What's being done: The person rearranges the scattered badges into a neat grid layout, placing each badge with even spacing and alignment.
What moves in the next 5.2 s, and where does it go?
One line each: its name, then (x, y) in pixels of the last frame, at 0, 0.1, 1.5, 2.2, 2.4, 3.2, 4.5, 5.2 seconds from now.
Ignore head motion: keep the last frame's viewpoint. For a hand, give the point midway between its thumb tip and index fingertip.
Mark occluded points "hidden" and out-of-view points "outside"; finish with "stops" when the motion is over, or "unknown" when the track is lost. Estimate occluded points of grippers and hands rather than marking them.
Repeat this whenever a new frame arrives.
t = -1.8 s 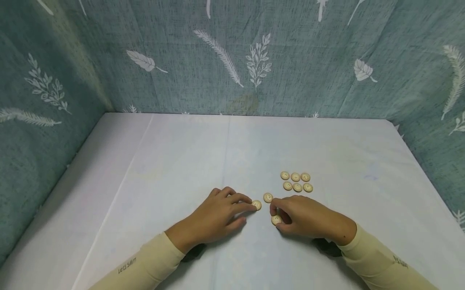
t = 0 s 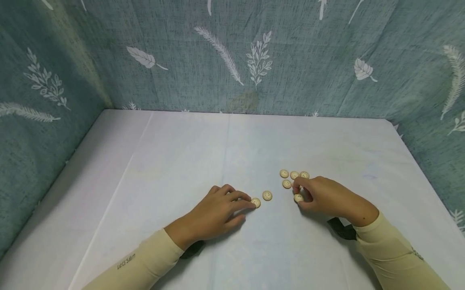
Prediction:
round cream badge: (299, 198) (300, 198) (308, 197) (309, 198) hidden hidden hidden hidden
right hand: (291, 198) (292, 198) (301, 198) (301, 199) (297, 196) (279, 194) (263, 201) (261, 202)

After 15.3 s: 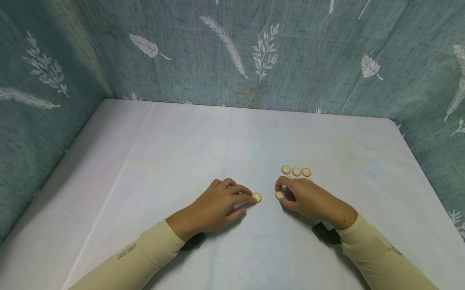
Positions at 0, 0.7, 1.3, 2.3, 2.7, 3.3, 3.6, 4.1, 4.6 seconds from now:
round cream badge: (280, 195) (282, 194) (288, 190) (293, 191) (296, 192) stops
right hand: (273, 195) (275, 195) (281, 191) (287, 191) (289, 192) stops

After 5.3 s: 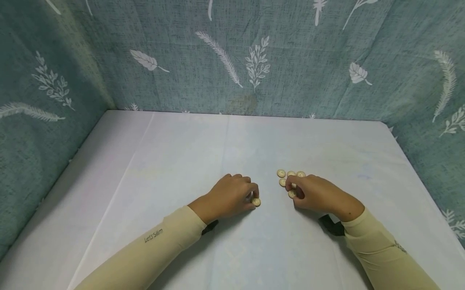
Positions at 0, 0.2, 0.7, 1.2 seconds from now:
round cream badge: (256, 202) (258, 202) (269, 201) (277, 197)
left hand: (249, 203) (251, 202) (261, 201) (269, 197)
right hand: (286, 195) (286, 195) (287, 195) (292, 184)

